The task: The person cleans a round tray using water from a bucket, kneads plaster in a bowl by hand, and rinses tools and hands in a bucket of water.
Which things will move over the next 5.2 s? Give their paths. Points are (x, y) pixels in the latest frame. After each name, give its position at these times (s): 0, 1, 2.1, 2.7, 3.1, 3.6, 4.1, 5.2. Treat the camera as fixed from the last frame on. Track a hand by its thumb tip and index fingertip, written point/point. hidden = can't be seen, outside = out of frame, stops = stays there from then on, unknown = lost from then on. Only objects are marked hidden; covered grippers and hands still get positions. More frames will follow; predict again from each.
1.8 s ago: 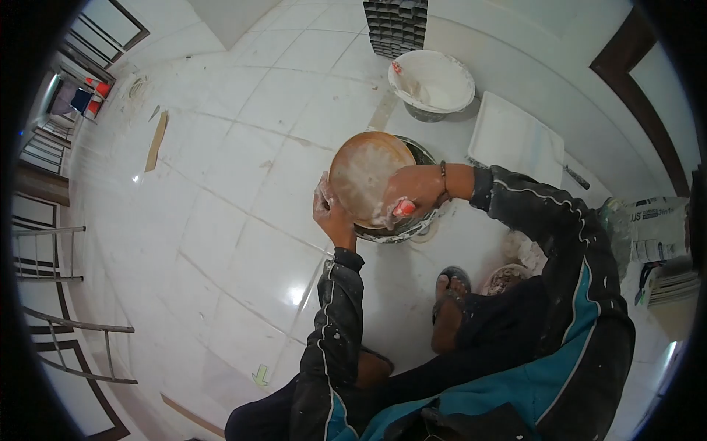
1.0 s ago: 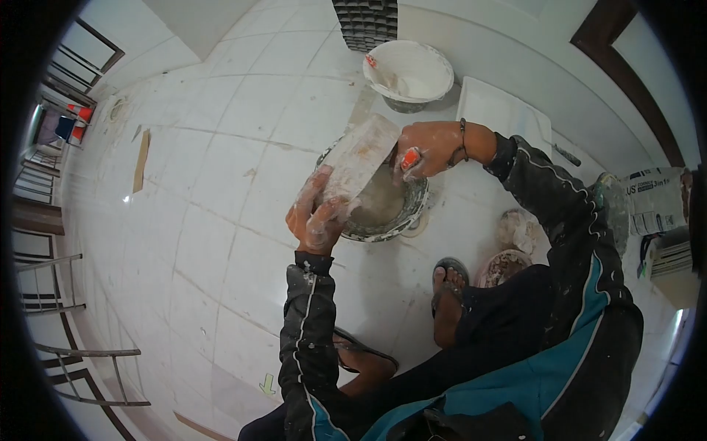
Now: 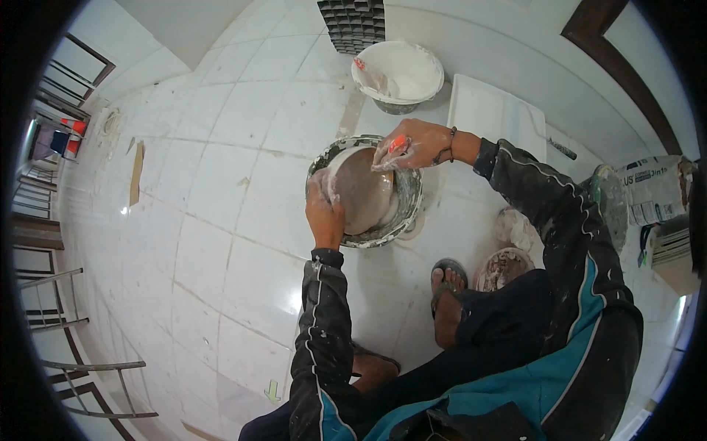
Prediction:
round orange tray: (360, 190) (318, 170) (360, 146) (326, 149) (332, 145) (320, 152) (330, 153) (304, 189)
paintbrush with red-tipped handle: (389, 153) (370, 150) (396, 143) (364, 170) (376, 143) (366, 166) (376, 144) (395, 175)
left hand: (338, 182)/(330, 171) (280, 199)/(273, 193) (333, 184)/(301, 178) (297, 171)/(251, 182) (306, 187)/(256, 197) (293, 173)/(251, 185) (310, 178)/(264, 192) (263, 221)/(264, 221)
right hand: (394, 166)/(380, 162) (384, 164)/(366, 153) (400, 155)/(390, 139) (369, 181)/(355, 170) (384, 146)/(370, 137) (374, 180)/(352, 164) (377, 142)/(368, 141) (407, 190)/(397, 182)

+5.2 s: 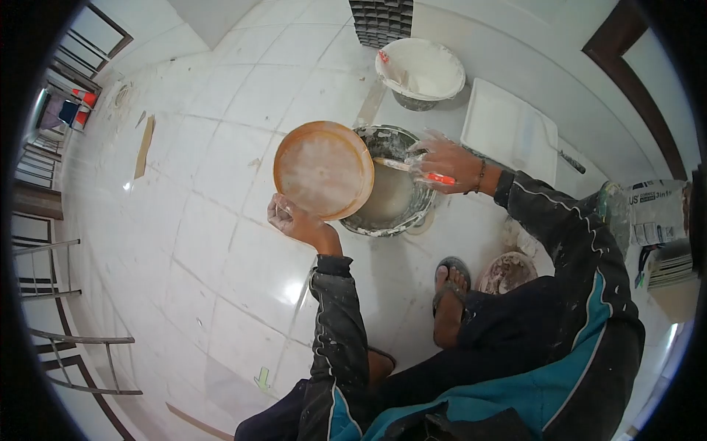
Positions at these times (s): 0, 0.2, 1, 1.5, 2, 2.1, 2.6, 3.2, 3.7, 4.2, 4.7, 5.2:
round orange tray: (324, 170) (318, 169) (319, 168) (407, 119) (464, 275) (455, 289) (410, 273) stops
wooden-handled putty knife: hidden hidden hidden hidden (535, 308) (535, 308) (516, 300) (535, 279) (495, 215) (494, 237) (495, 240) (495, 269)
left hand: (278, 198)/(277, 200) (276, 197)/(274, 199) (279, 194)/(265, 200) (361, 151)/(330, 115) (452, 218)/(456, 214) (450, 243)/(456, 239) (382, 252)/(383, 244) (432, 287)/(440, 281) (476, 226)/(482, 229) (479, 244)/(481, 247) (474, 237)/(476, 232) (470, 266)/(477, 252)
right hand: (424, 183)/(415, 173) (425, 184)/(415, 173) (416, 176)/(411, 159) (446, 132)/(444, 121) (569, 218)/(568, 209) (575, 235)/(576, 228) (494, 319)/(509, 298) (547, 279)/(544, 274) (476, 265)/(486, 239) (501, 286)/(518, 266) (507, 294)/(526, 274) (502, 297)/(521, 278)

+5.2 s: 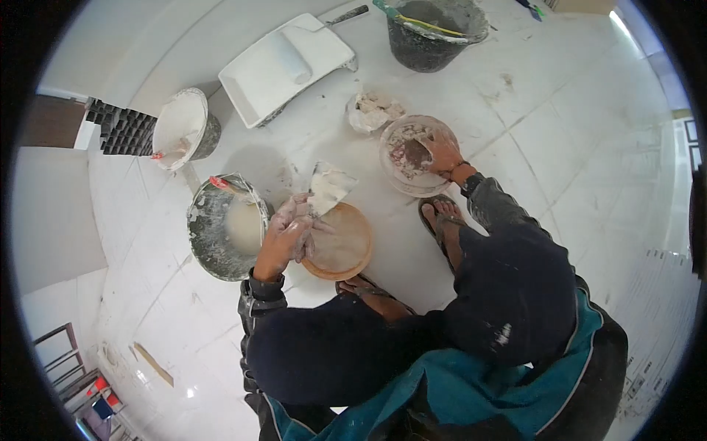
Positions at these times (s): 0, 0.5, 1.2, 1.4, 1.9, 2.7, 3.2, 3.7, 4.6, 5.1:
wooden-handled putty knife: (318, 198) (361, 175) (413, 166) (410, 174) (415, 167) stops
flat brown scraper blade: (416, 152) (438, 139) (429, 168) (431, 174) (434, 173) (430, 174) (429, 175) (430, 172) stops
left hand: (307, 218)/(311, 196) (354, 190)/(354, 183) (415, 176)/(423, 177) (414, 189)/(419, 188) (420, 179)/(422, 177) (418, 179)/(413, 176) (425, 184)/(414, 178) (428, 188)/(417, 183) (431, 188)/(413, 180) (437, 194)/(423, 180)
right hand: (425, 166)/(419, 136) (438, 140)/(435, 124) (436, 177)/(429, 160) (443, 178)/(431, 162) (443, 173)/(436, 157) (434, 178)/(426, 167) (437, 175)/(428, 163) stops

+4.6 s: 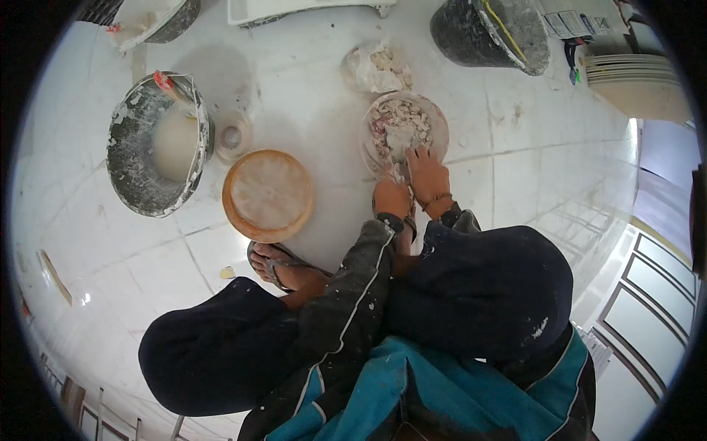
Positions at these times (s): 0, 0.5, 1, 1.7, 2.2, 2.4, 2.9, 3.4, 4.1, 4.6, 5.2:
flat brown scraper blade: (410, 162) (409, 159) (407, 158) (410, 148) (409, 149) (408, 150) (405, 157) (404, 159) (400, 153) stops
left hand: (401, 179)/(385, 161) (402, 186)/(394, 165) (403, 181)/(394, 169) (401, 176)/(389, 160) (401, 178)/(389, 164) (403, 180)/(388, 164) (399, 182)/(394, 167) (396, 172)/(391, 161) (394, 175)/(389, 158) (399, 180)/(392, 174) (398, 178)/(389, 158)
right hand: (412, 164)/(410, 147) (414, 167)/(412, 148) (410, 166)/(410, 147) (412, 156)/(412, 141) (412, 162)/(411, 146) (413, 162)/(411, 145) (407, 165)/(405, 149) (410, 166)/(407, 148) (405, 159)/(399, 143) (407, 157)/(400, 142) (399, 159)/(393, 143)

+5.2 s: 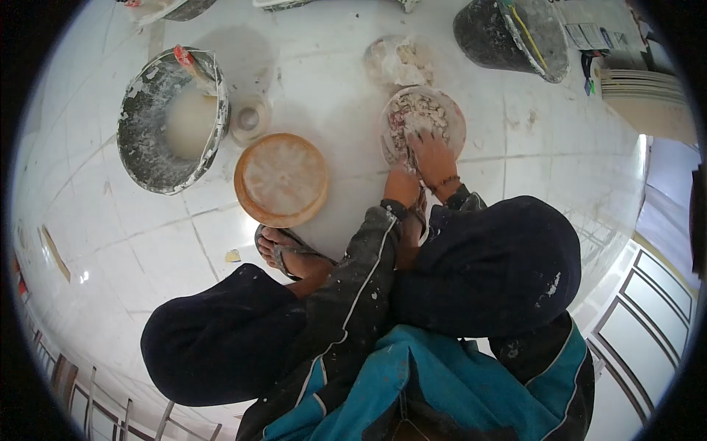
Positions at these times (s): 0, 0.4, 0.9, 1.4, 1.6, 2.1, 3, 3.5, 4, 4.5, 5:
flat brown scraper blade: (413, 144) (413, 149) (415, 143) (411, 140) (413, 148) (425, 134) (417, 128) (417, 124) (448, 132) (429, 160) (423, 150)
left hand: (413, 171)/(405, 151) (412, 172)/(404, 161) (414, 175)/(404, 159) (411, 174)/(408, 169) (412, 168)/(408, 159) (414, 171)/(404, 155) (409, 168)/(403, 170) (409, 169)/(410, 157) (421, 175)/(404, 154) (413, 166)/(409, 165) (412, 171)/(410, 163)
right hand: (416, 153)/(410, 137) (418, 155)/(411, 139) (422, 151)/(415, 134) (417, 152)/(409, 135) (418, 155)/(411, 138) (428, 145)/(423, 129) (420, 137)/(415, 118) (423, 136)/(417, 110) (446, 140)/(454, 116) (429, 168)/(426, 152) (427, 162)/(420, 144)

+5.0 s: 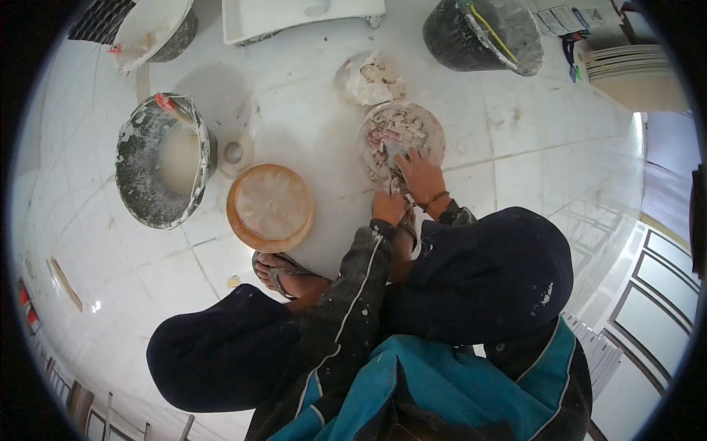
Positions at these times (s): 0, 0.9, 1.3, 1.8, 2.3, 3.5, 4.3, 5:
wooden-handled putty knife: (394, 163) (391, 168) (386, 172) (169, 200) (186, 160) (174, 157) (163, 171) (171, 186)
flat brown scraper blade: (402, 164) (390, 144) (412, 134) (414, 145) stops
left hand: (395, 186)/(393, 179) (398, 187)/(397, 189) (386, 189)/(391, 201) (164, 239)/(179, 231) (183, 191)/(181, 170) (176, 168)/(176, 170) (157, 170)/(147, 159) (239, 221)/(230, 213)
right hand: (407, 176)/(399, 159) (400, 154)/(388, 132) (411, 141)/(413, 115) (437, 147)/(444, 130) (465, 144)/(468, 122) (423, 163)/(418, 147) (406, 172)/(405, 156) (352, 198)/(338, 188)

